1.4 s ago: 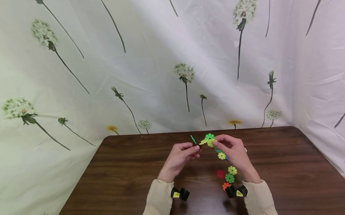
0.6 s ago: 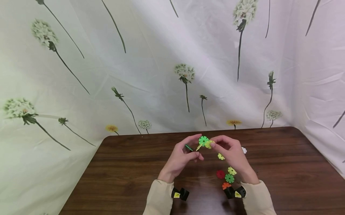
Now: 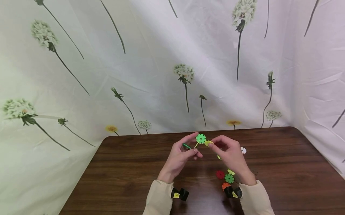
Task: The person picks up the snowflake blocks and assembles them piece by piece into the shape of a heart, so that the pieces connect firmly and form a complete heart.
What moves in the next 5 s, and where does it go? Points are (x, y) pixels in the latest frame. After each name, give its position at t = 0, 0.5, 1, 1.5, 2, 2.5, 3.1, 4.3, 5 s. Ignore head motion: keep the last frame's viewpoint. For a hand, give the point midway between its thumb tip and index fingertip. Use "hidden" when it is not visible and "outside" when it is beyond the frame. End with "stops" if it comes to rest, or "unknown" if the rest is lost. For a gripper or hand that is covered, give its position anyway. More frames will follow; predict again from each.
yellow snowflake block: (208, 143) (206, 141) (206, 141) (208, 141) (207, 141) (207, 140) (206, 141) (202, 137) (203, 138)
right hand: (202, 144) (200, 145) (200, 145) (200, 144) (199, 143) (201, 142) (200, 143) (247, 156) (245, 170)

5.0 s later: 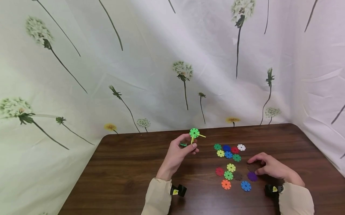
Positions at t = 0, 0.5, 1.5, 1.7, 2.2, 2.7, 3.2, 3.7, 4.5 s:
brown snowflake block: (252, 168) (252, 167) (251, 158) (249, 151) (240, 147) (220, 140) (213, 141) (210, 140) (210, 139)
right hand: (244, 168) (245, 167) (245, 155) (242, 149) (234, 144) (214, 139) (207, 138) (205, 138) (203, 138)

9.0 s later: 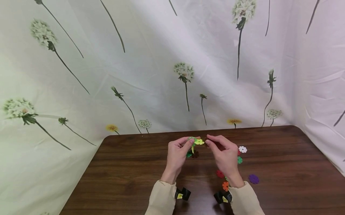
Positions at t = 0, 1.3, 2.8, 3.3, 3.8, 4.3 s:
right hand: (199, 140) (199, 139) (246, 160) (245, 176) stops

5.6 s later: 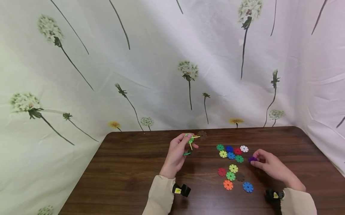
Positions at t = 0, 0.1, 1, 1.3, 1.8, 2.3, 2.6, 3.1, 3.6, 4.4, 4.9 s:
purple snowflake block: (253, 159) (250, 155) (213, 141) (212, 140) (211, 140) (211, 140) (210, 141) (210, 143) (207, 142) stops
left hand: (186, 135) (186, 135) (185, 133) (187, 133) (190, 134) (191, 136) (192, 137) (193, 139) (191, 139) (192, 140) (189, 136)
right hand: (244, 161) (241, 157) (206, 142) (205, 142) (204, 143) (202, 143) (201, 143) (202, 145) (200, 145) stops

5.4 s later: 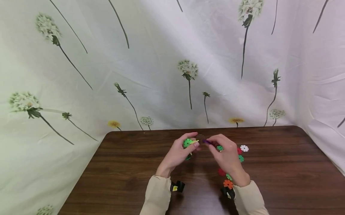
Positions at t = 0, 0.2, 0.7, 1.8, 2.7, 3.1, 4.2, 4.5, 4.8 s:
brown snowflake block: (201, 139) (201, 139) (199, 137) (195, 135) (196, 135) (196, 136) (195, 135) stops
purple snowflake block: (207, 142) (207, 142) (205, 141) (202, 138) (201, 138) (202, 139) (202, 137) stops
dark green snowflake block: (240, 158) (240, 158) (240, 158) (240, 158) (241, 162) (243, 162) (241, 145) (232, 142) (224, 139)
right hand: (199, 142) (200, 143) (207, 141) (232, 158) (233, 163) (235, 163) (234, 144) (227, 140) (218, 137)

